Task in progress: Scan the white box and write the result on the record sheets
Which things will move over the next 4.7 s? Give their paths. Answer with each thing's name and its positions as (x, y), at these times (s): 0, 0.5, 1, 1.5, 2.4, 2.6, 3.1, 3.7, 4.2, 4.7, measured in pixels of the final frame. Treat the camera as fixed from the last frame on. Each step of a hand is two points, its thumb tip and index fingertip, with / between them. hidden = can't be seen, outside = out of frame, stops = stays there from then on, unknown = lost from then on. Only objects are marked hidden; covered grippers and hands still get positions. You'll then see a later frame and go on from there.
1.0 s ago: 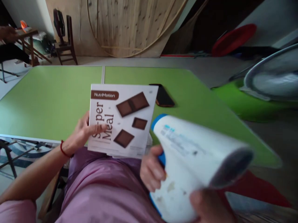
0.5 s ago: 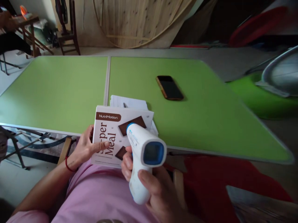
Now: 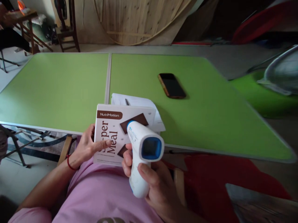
white Super Meal box: (121, 134) (121, 135) (123, 137) (126, 61) (132, 68) stops
white and blue handheld scanner (thermometer gun): (142, 151) (150, 150) (150, 101) (145, 105) (145, 104) (144, 100) (145, 97) stops
black pen: (127, 102) (127, 102) (127, 102) (127, 102) (127, 102) (127, 102) (120, 120) (148, 100) (143, 102) (142, 103)
left hand: (113, 141)/(104, 129) (113, 141)/(104, 128) (113, 141)/(104, 127) (113, 84)/(104, 67) (111, 103)/(105, 100) (114, 112)/(106, 113) (124, 113)/(116, 117) (121, 126)/(118, 113) stops
right hand: (138, 163)/(127, 167) (152, 162)/(133, 146) (147, 111)/(151, 107) (142, 111)/(147, 111) (142, 110)/(148, 108) (142, 107)/(148, 105) (124, 113)/(119, 114) (128, 103)/(128, 103) (127, 105)/(129, 109) (127, 105)/(127, 109)

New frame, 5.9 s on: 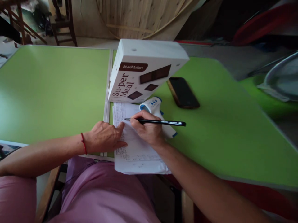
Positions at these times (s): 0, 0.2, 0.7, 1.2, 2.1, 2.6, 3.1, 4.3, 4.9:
white Super Meal box: (143, 72) (143, 72) (143, 72) (143, 72) (143, 72) (143, 72) (143, 72) (143, 72) (132, 68)
black pen: (156, 121) (156, 121) (157, 122) (157, 122) (159, 121) (158, 122) (158, 122) (140, 132) (136, 129)
left hand: (125, 144)/(120, 126) (125, 144)/(120, 125) (125, 144)/(120, 125) (125, 144)/(119, 126) (124, 143)/(119, 126) (124, 143)/(119, 126) (124, 144)/(119, 126) (111, 111)/(105, 98) (113, 94)/(111, 82)
right hand: (132, 118)/(133, 122) (132, 118)/(134, 122) (133, 118)/(134, 122) (133, 117)/(134, 122) (135, 117)/(136, 122) (135, 117)/(135, 122) (134, 117)/(135, 122) (143, 128)/(132, 122) (149, 122)/(150, 116)

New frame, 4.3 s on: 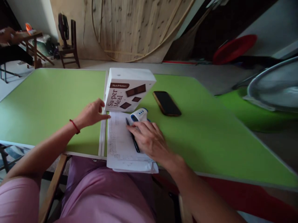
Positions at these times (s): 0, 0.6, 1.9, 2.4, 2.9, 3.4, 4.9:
white Super Meal box: (127, 91) (122, 87) (124, 133) stops
white and blue handheld scanner (thermometer gun): (141, 116) (142, 120) (156, 156) (148, 152) (146, 151) (146, 151) (150, 158)
left hand: (108, 118)/(104, 108) (109, 105)/(107, 96) (113, 145)/(110, 132) stops
right hand: (135, 132)/(127, 128) (141, 128)/(142, 123) (150, 161)/(136, 150) (141, 151)/(129, 151) (139, 149)/(128, 152) (139, 148)/(127, 151) (140, 148)/(128, 147)

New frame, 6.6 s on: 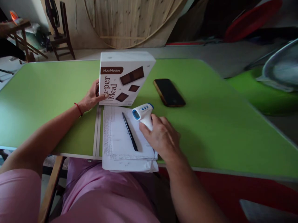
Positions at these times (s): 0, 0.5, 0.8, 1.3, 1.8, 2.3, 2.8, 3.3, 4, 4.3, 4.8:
white and blue handheld scanner (thermometer gun): (144, 115) (142, 117) (130, 118) stops
black pen: (130, 132) (130, 132) (130, 133) (126, 126) (144, 128) (139, 128) stops
left hand: (110, 96)/(107, 83) (106, 120)/(103, 113) (112, 140)/(110, 125) (113, 140)/(109, 129) stops
right hand: (143, 123)/(149, 119) (141, 123)/(148, 122) (127, 124)/(128, 121) (120, 123)/(119, 112) (119, 124)/(119, 123) (118, 124)/(117, 124) (118, 124)/(117, 125) (118, 123)/(118, 124) stops

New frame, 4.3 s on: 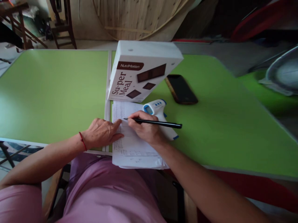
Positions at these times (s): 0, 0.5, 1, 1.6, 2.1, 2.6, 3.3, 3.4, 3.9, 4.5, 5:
white Super Meal box: (141, 71) (141, 71) (141, 71) (141, 71) (141, 71) (141, 71) (141, 71) (141, 71) (141, 71) (145, 88) (137, 122)
black pen: (153, 123) (153, 123) (155, 123) (155, 122) (156, 123) (153, 123) (146, 131) (143, 130) (146, 127) (148, 138) hidden
left hand: (121, 135)/(117, 123) (121, 135)/(117, 123) (121, 135)/(117, 123) (121, 135)/(117, 123) (121, 135)/(117, 122) (121, 135)/(117, 123) (121, 135)/(117, 122) (120, 135)/(117, 122) (117, 97)/(104, 73) (128, 116)/(121, 104) (122, 138)/(114, 125)
right hand: (129, 118)/(129, 120) (129, 118)/(129, 120) (131, 118)/(130, 119) (131, 118)/(131, 119) (132, 118)/(132, 120) (131, 118)/(129, 119) (138, 117)/(129, 116) (144, 118)/(133, 117) (147, 135)/(142, 131) (147, 137)/(141, 134) (162, 129)/(157, 124)

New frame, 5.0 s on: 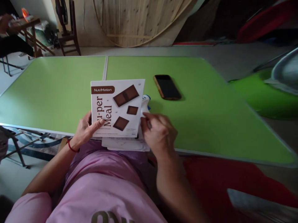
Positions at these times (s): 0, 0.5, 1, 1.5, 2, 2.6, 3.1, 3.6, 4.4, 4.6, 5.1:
white Super Meal box: (117, 108) (118, 108) (119, 109) (117, 108) (117, 109) (117, 109) (117, 109) (116, 109) (107, 56) (118, 61) (122, 71)
white and blue handheld scanner (thermometer gun): (145, 104) (171, 104) (142, 135) (130, 121) (129, 121) (129, 121) (129, 121) (171, 94) (143, 101) stops
left hand: (105, 120)/(103, 114) (105, 119)/(105, 113) (106, 121)/(105, 114) (105, 121)/(105, 114) (105, 122)/(105, 114) (105, 122)/(105, 115) (104, 121)/(104, 114) (102, 121)/(102, 113) (99, 85)/(99, 77) (109, 78)/(106, 71) (110, 86)/(108, 77)
right hand: (142, 118)/(140, 115) (157, 111)/(159, 112) (127, 144)/(128, 130) (117, 127)/(118, 122) (116, 127)/(117, 124) (117, 125)/(117, 122) (116, 127)/(117, 127) (155, 101)/(157, 99) (139, 108)/(144, 106) stops

